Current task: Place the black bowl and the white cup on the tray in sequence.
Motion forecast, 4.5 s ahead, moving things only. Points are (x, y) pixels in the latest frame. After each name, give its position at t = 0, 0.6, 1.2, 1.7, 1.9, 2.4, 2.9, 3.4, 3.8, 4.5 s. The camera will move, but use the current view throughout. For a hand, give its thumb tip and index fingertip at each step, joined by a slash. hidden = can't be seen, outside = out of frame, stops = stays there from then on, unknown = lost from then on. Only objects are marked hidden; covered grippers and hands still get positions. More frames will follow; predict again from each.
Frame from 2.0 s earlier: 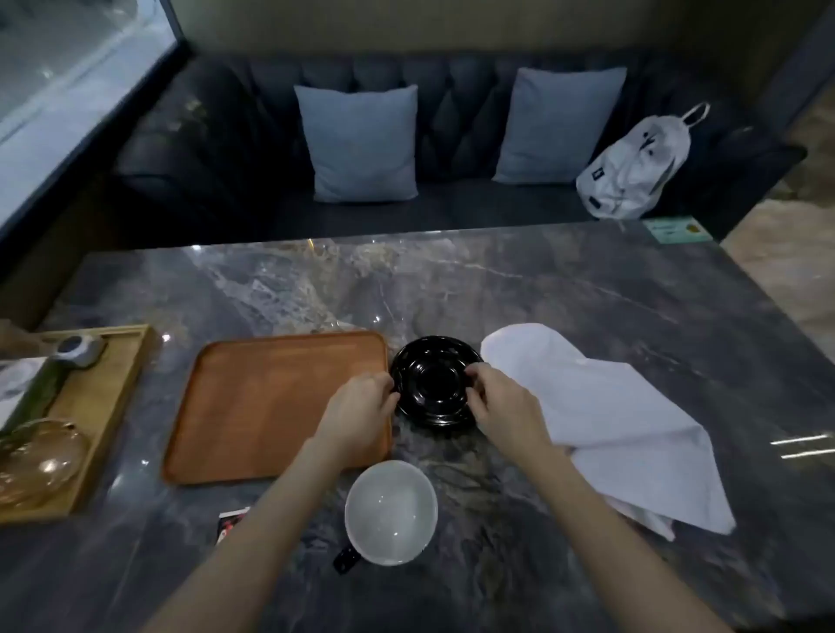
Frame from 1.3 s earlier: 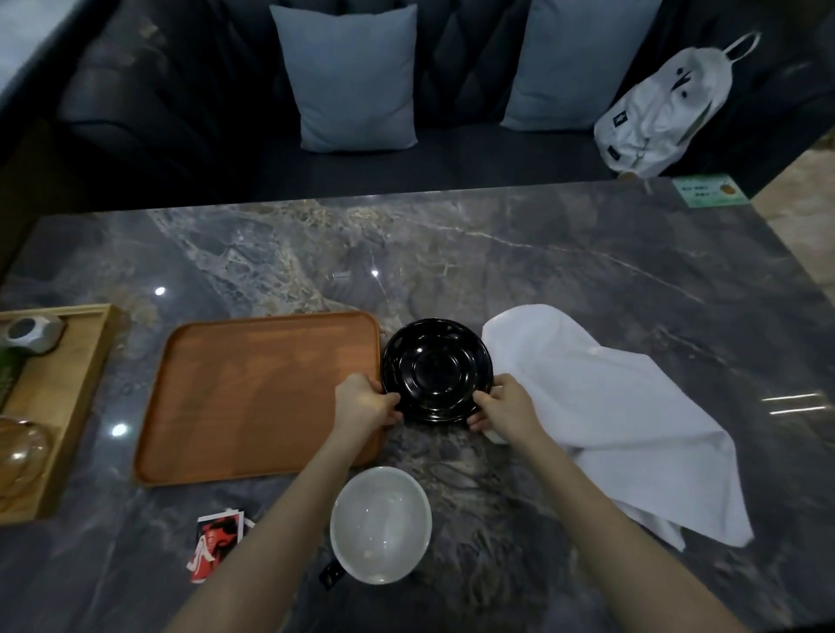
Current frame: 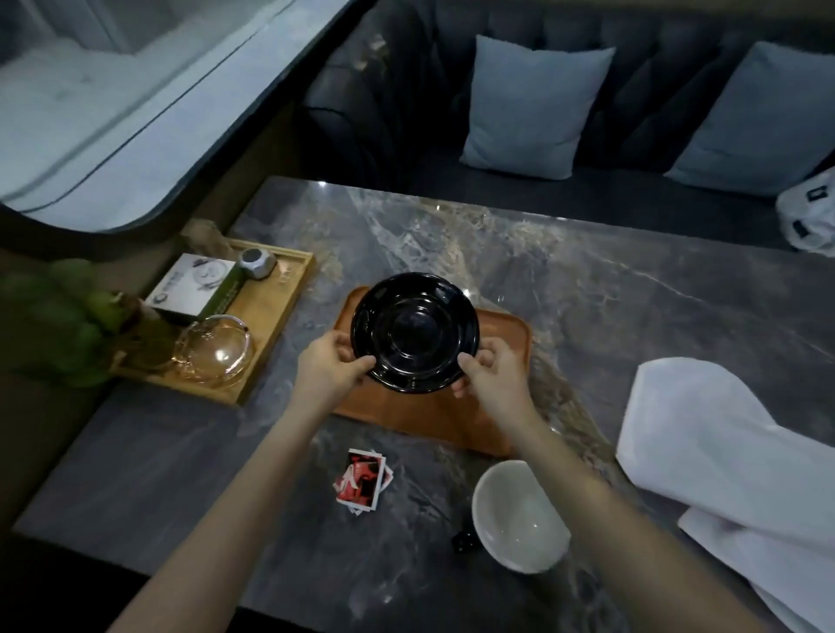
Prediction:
black saucer-like bowl: (415, 332) (371, 338) (371, 337) (368, 355) stops
white and black cup: (519, 518) (519, 518) (519, 518) (519, 518) (519, 518) (518, 513) (499, 491) (418, 371) (378, 334) (367, 332)
left hand: (371, 360)/(358, 349) (339, 368)/(328, 360) (339, 364)/(321, 357) (389, 365)/(378, 375) (432, 429)/(420, 425) (470, 558)/(460, 530) (442, 532)/(443, 521) (370, 412)/(366, 400) (332, 362)/(335, 347) (323, 358)/(325, 344)
right hand: (463, 356)/(464, 347) (416, 361)/(417, 352) (413, 360)/(413, 361) (486, 372)/(483, 378) (532, 415)/(532, 419) (558, 505)/(544, 477) (545, 482)/(523, 462) (460, 362)/(448, 351) (414, 332)/(406, 320) (397, 324)/(397, 314)

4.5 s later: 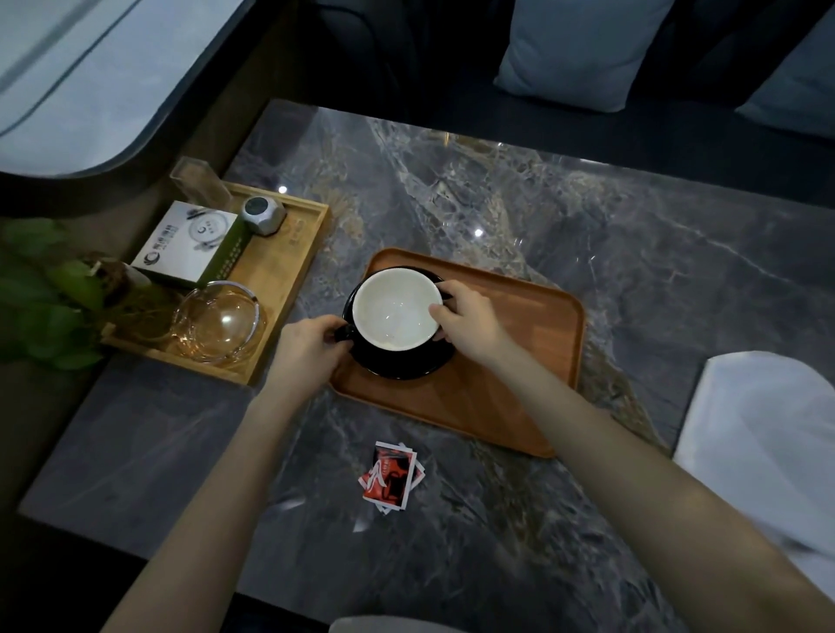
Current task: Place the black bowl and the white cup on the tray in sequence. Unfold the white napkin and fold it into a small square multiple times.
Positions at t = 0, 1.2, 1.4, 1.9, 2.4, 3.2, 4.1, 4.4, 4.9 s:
white cloth napkin: (767, 450) (767, 450) (767, 450) (727, 433) (699, 493) (631, 389) (616, 390) (615, 418) (594, 424)
left hand: (346, 340)/(347, 323) (699, 433)/(668, 421) (739, 487)/(751, 450) (732, 519)/(736, 468) outside (823, 366)/(790, 393) (765, 401)/(721, 413) outside/(770, 517) (699, 354)/(692, 357)
right hand: (432, 301)/(431, 288) (767, 431)/(746, 414) (821, 508)/(826, 465) (807, 546)/(802, 539) outside (689, 537)/(786, 481) outside outside outside

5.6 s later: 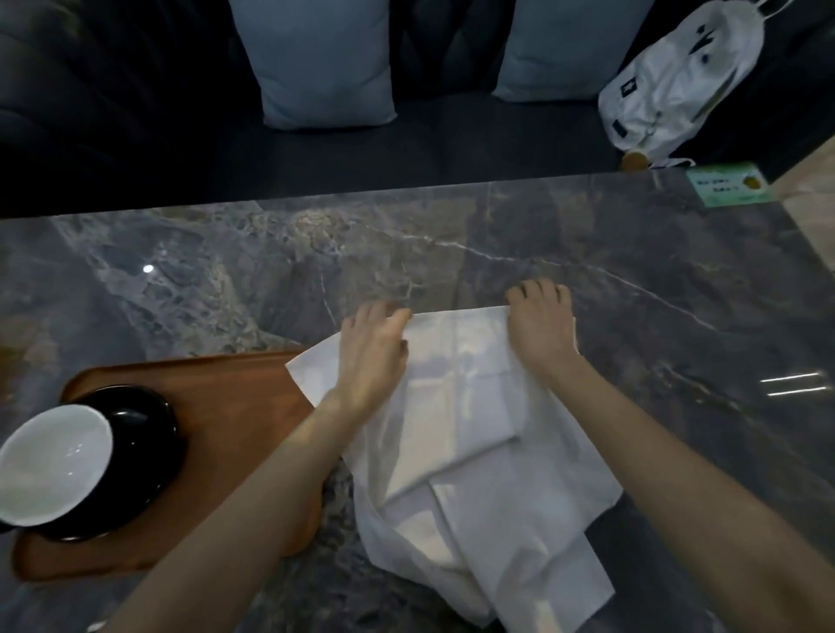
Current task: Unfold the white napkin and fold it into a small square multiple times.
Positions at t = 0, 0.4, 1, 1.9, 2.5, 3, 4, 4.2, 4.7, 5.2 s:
white cloth napkin: (463, 444) (468, 447) (492, 447) (494, 457) (492, 514) (478, 511) (497, 490) (496, 486) (491, 480) (499, 481)
left hand: (396, 348)/(403, 327) (469, 418)/(440, 366) (433, 443)/(434, 378) (442, 486)/(444, 435) (443, 493)/(443, 438) (447, 491)/(443, 438) (521, 575)/(510, 502) (555, 578)/(537, 523) (564, 549)/(541, 496) (568, 547)/(543, 491)
right hand: (525, 310)/(516, 300) (466, 381)/(496, 358) (509, 382)/(530, 338) (429, 602)/(455, 574) outside (438, 572)/(427, 582) (584, 509)/(568, 487) (687, 536)/(678, 510) (667, 535)/(669, 548) (731, 605)/(746, 604)

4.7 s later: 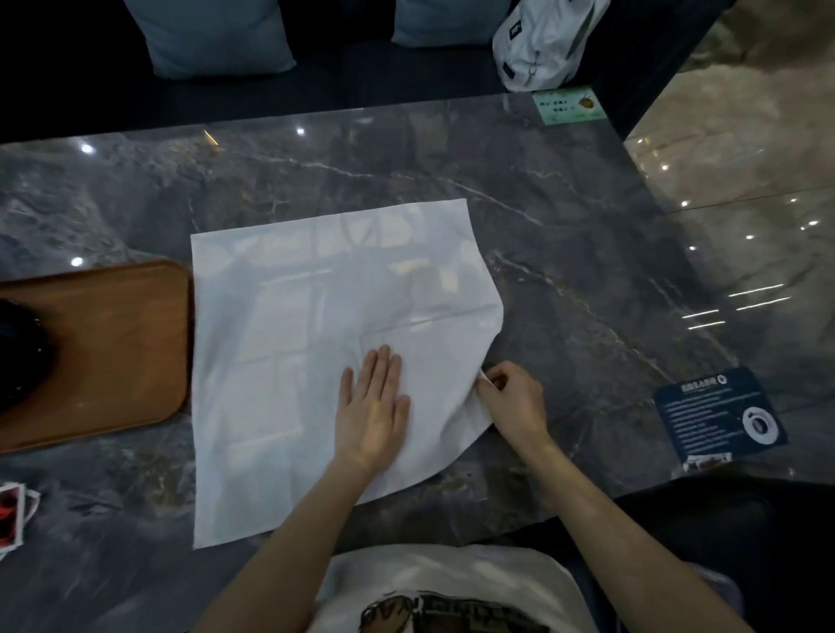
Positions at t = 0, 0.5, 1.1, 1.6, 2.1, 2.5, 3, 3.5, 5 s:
white cloth napkin: (342, 352) (355, 356) (362, 356) (362, 356) (365, 352) (371, 361) (369, 381) (371, 395) (376, 418)
left hand: (400, 396)/(390, 365) (402, 394)/(390, 360) (372, 354)/(362, 327) (373, 342)/(357, 310) (373, 340)/(359, 310) (319, 273)/(317, 247) (233, 313)/(249, 305) (197, 366)/(219, 355) (224, 524)/(227, 518)
right hand: (479, 375)/(482, 385) (524, 418)/(534, 415) (416, 315)/(411, 312) (348, 239)/(345, 207) (349, 233)/(342, 231) (352, 255)/(347, 252) (466, 283)/(459, 285) (520, 336)/(511, 334) (540, 465)/(537, 452)

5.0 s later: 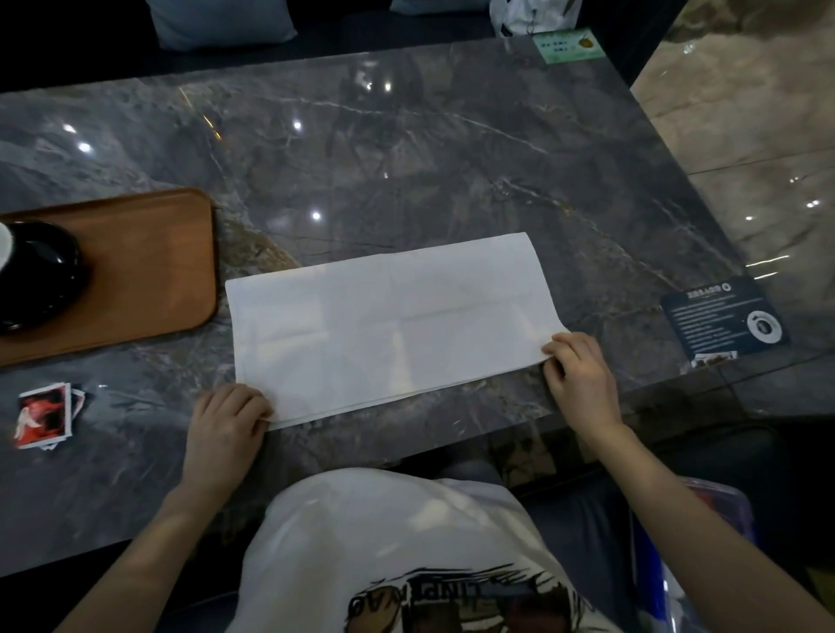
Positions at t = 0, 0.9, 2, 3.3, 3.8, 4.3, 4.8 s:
white cloth napkin: (395, 329) (397, 326) (400, 325) (400, 308) (394, 306) stops
left hand: (259, 414)/(261, 412) (248, 425)/(260, 423) (392, 292)/(380, 253) (223, 422)/(233, 411) (226, 411)/(237, 430) (223, 426)/(226, 426) (236, 419)/(229, 426)
right hand: (554, 364)/(551, 352) (550, 358)/(554, 355) (382, 284)/(384, 253) (253, 378)/(234, 377) (230, 378)/(233, 379) (230, 375)/(226, 380) (232, 376)/(212, 376)

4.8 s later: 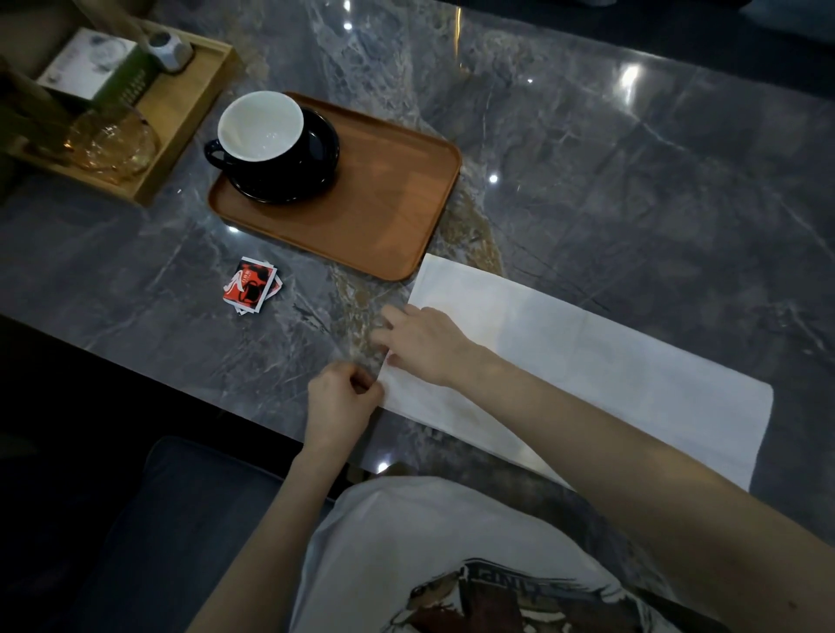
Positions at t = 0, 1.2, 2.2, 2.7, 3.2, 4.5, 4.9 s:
white cloth napkin: (581, 378) (564, 391) (564, 391) (564, 391) (558, 393) (528, 366) (517, 375)
left hand: (376, 383)/(368, 386) (485, 330)/(479, 293) (492, 333)/(482, 293) (508, 417)/(513, 374) (551, 396)/(537, 384) (664, 402)/(675, 332) (486, 366)/(512, 340)
right hand: (394, 345)/(378, 333) (500, 318)/(508, 281) (712, 424)/(742, 399) (684, 502)/(738, 483) (722, 471)/(757, 466) (651, 335)/(666, 337) (566, 275)/(561, 263)

